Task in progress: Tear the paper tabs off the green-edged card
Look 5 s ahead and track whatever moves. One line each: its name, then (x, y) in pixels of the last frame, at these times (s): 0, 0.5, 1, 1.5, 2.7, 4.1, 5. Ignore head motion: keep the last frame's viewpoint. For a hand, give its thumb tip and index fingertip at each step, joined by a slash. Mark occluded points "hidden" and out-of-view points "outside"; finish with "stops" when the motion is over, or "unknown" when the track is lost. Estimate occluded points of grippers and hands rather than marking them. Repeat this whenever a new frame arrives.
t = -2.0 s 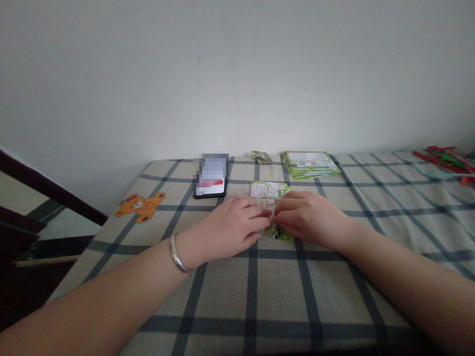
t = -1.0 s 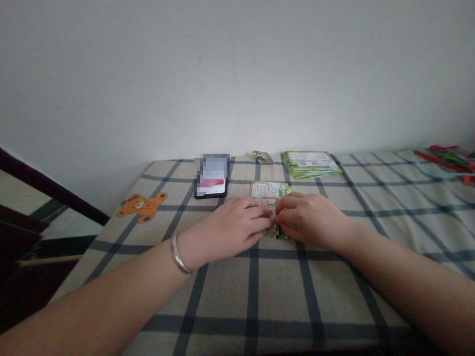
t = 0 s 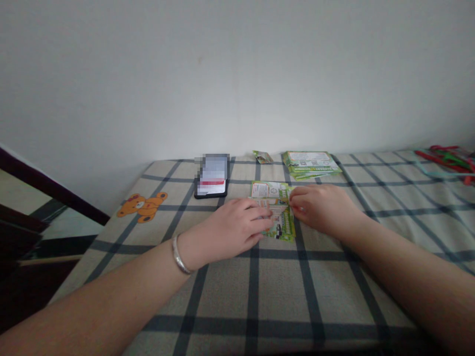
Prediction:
folded paper strip: (275, 210) (275, 210) (274, 211) (271, 210) (272, 206) (267, 207) (264, 210)
left hand: (262, 235)/(273, 227) (260, 235)/(272, 230) (260, 233)/(270, 229) (258, 223)/(258, 219) (265, 238)/(274, 225) (256, 218)/(264, 206) (259, 224)/(267, 208)
right hand: (295, 205)/(300, 211) (296, 205)/(299, 209) (286, 224)/(281, 225) (286, 217)/(285, 219) (285, 209)/(285, 205) (283, 211)/(274, 201) (279, 217)/(275, 217)

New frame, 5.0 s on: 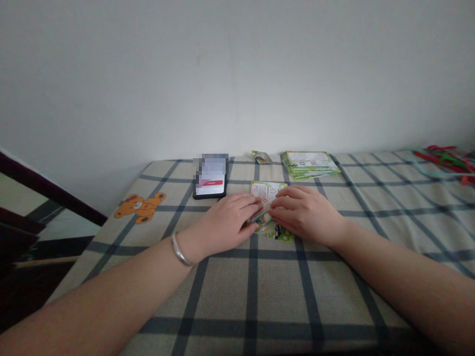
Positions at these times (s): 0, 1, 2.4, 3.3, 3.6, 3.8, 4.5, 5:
left hand: (258, 224)/(266, 208) (257, 223)/(259, 215) (260, 218)/(255, 217) (256, 214)/(254, 215) (256, 213)/(254, 216) (256, 213)/(253, 216) (256, 213)/(256, 211) (254, 215)/(258, 215)

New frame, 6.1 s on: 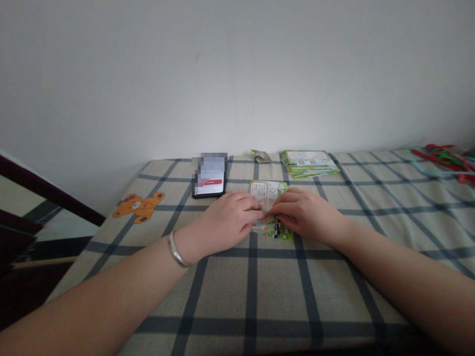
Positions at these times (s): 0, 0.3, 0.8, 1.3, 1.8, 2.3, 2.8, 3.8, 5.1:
folded paper strip: (266, 216) (266, 216) (267, 216) (268, 216) (269, 216) (269, 214) (269, 214) (266, 209) (267, 205)
left hand: (254, 221)/(265, 218) (252, 224)/(264, 219) (251, 223)/(263, 220) (251, 220)/(262, 220) (241, 216)/(258, 221) (239, 215)/(253, 223) (239, 216)/(253, 224) (247, 215)/(259, 204) (254, 207)/(267, 202)
right hand: (277, 217)/(268, 218) (279, 218)/(271, 219) (282, 217)/(277, 221) (290, 216)/(283, 220) (297, 214)/(288, 219) (301, 214)/(290, 218) (305, 209)/(298, 214) (280, 212)/(280, 207) (277, 206)/(275, 207)

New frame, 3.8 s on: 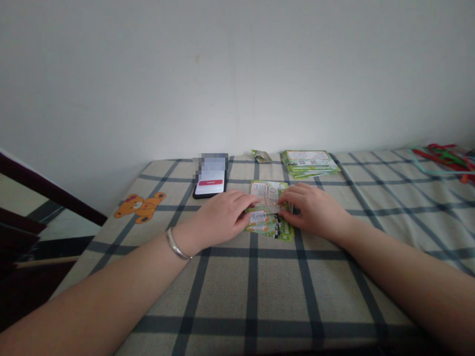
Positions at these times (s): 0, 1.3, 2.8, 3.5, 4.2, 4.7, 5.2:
left hand: (248, 215)/(259, 204) (254, 207)/(267, 201) (249, 218)/(257, 215) (252, 216)/(255, 215) (253, 214)/(258, 218) (263, 225)/(263, 221) (262, 227)/(259, 218)
right hand: (281, 212)/(280, 207) (277, 205)/(275, 207) (278, 215)/(277, 213) (276, 216)/(273, 210) (276, 221)/(270, 219) (275, 221)/(279, 221) (271, 222)/(275, 221)

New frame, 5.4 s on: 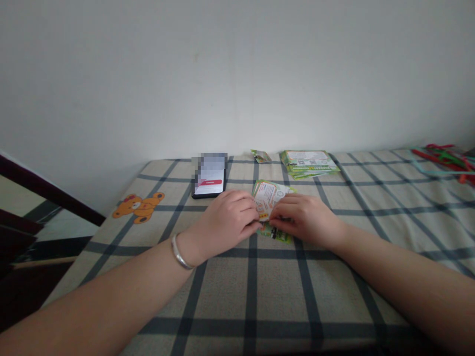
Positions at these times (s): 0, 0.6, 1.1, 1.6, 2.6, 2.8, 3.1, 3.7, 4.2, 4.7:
right hand: (271, 222)/(274, 222) (273, 215)/(279, 217) (272, 212)/(276, 216) (269, 214)/(273, 216) (280, 214)/(281, 212) (279, 214)/(282, 214) (279, 211)/(284, 214) (280, 216)/(276, 217) (279, 223)/(275, 225) unknown

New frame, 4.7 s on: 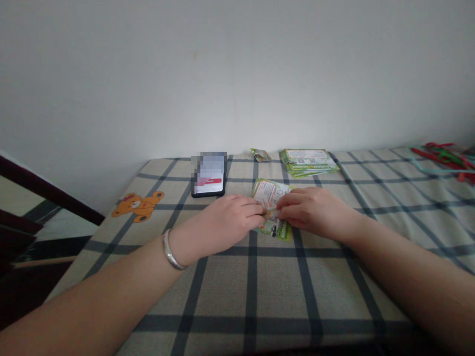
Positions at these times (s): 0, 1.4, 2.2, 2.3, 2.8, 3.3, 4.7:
left hand: (256, 225)/(265, 224) (243, 224)/(249, 229) (240, 222)/(248, 229) (242, 221)/(245, 228) (250, 218)/(259, 210) (251, 217)/(263, 207) (257, 217)/(264, 217)

